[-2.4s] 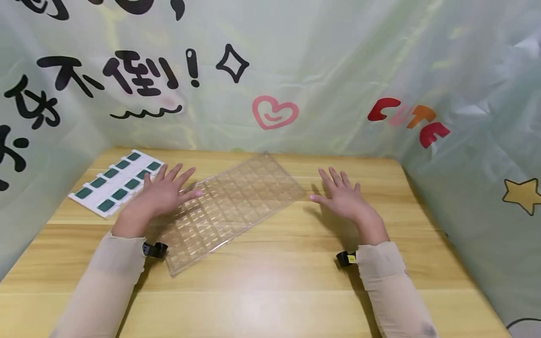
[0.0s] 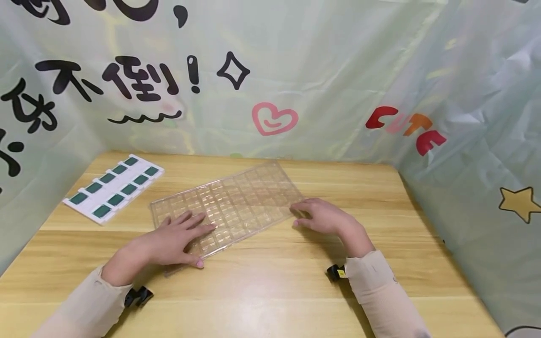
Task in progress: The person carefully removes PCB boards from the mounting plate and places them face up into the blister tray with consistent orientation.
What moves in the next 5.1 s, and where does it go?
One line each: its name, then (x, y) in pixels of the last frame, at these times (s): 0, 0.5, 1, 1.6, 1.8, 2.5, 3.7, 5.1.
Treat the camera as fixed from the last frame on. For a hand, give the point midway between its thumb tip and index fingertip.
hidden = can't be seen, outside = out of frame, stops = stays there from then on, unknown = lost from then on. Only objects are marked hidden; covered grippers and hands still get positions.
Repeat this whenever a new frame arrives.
clear plastic blister tray: (230, 211) (231, 212) (232, 212) (232, 211) (233, 210) (237, 207) (257, 207) (291, 206)
left hand: (214, 245) (213, 244) (212, 243) (211, 243) (211, 241) (212, 239) (230, 235) (265, 230)
right hand: (297, 215) (289, 207) (277, 213) (271, 213) (272, 213) unknown

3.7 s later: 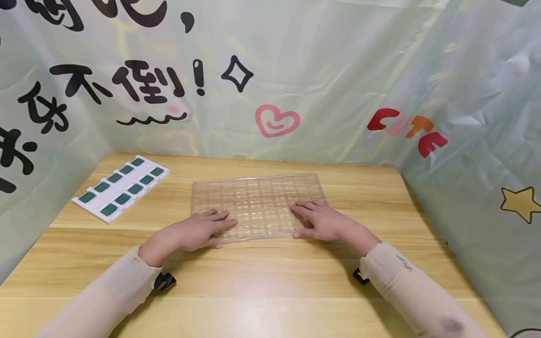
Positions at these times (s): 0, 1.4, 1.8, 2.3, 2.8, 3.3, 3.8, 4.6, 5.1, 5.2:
clear plastic blister tray: (260, 207) (293, 206) (305, 207) (314, 209) stops
left hand: (233, 234) (268, 229) (280, 229) (288, 230) (273, 226) (246, 218) (221, 213) (174, 205) (143, 201) (138, 201)
right hand: (297, 221) (330, 224) (341, 224) (350, 227) stops

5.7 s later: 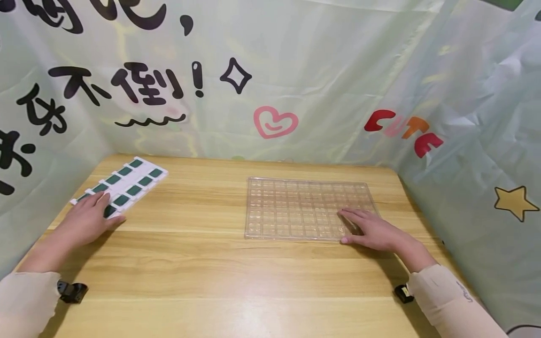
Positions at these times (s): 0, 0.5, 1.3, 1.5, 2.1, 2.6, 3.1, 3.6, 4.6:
white mounting plate with green boards: (121, 189) (121, 189) (124, 190) (127, 191) (136, 195) (148, 199) (157, 201) (164, 205) (165, 208)
small green PCB board: (85, 197) (85, 198) (88, 199) (91, 199) (101, 200) (113, 201) (121, 202) (128, 203) (130, 204)
left hand: (119, 206) (114, 211) (115, 215) (116, 216) (122, 221) (132, 223) (139, 226) (143, 230) (141, 232)

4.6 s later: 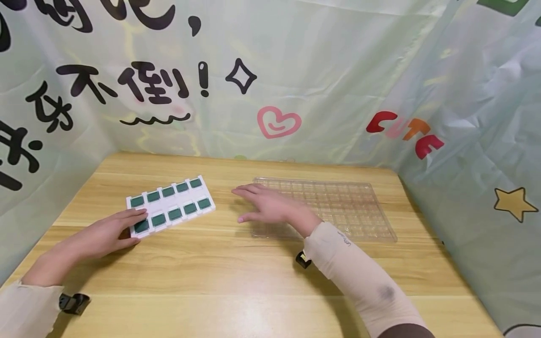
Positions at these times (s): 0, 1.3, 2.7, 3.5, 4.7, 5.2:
clear plastic blister tray: (319, 208) (319, 208) (319, 208) (319, 208) (328, 208) (335, 210)
white mounting plate with green boards: (171, 206) (170, 206) (178, 207) (196, 210) (228, 212) (235, 212)
small green PCB board: (137, 201) (136, 201) (147, 201) (167, 200) (202, 197) (209, 197)
left hand: (146, 229) (149, 229) (159, 229) (175, 229) (205, 226) (213, 227)
right hand: (238, 206) (203, 205) (207, 211) (224, 218) (254, 225) (262, 225)

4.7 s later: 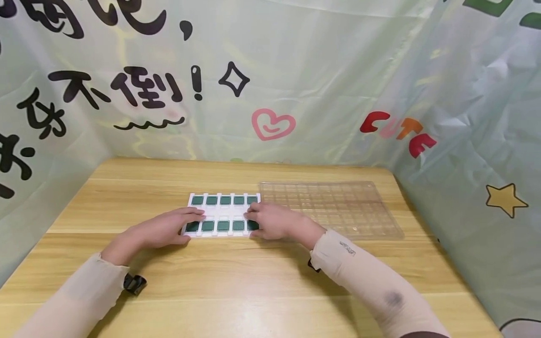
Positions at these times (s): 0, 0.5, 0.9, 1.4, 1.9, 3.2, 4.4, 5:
clear plastic blister tray: (323, 208) (331, 210) (330, 209) (331, 211) (334, 218) (329, 223) stops
left hand: (201, 229) (209, 230) (209, 228) (209, 228) (208, 227) (201, 226) (202, 227) (200, 209)
right hand: (250, 227) (258, 227) (280, 220) (292, 230) (295, 239) (316, 247) (314, 242) (313, 242)

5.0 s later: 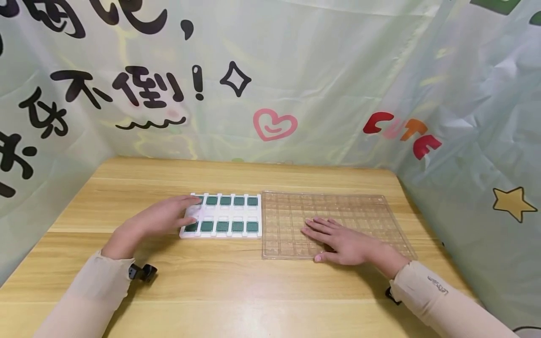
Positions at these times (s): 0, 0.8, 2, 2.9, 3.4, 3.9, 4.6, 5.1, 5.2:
small green PCB board: (198, 200) (198, 200) (198, 200) (198, 199) (198, 199) (197, 199) (198, 194) (209, 192) (214, 192)
left hand: (201, 210) (199, 200) (200, 200) (202, 202) (204, 201) (204, 201) (203, 196) (215, 195) (219, 195)

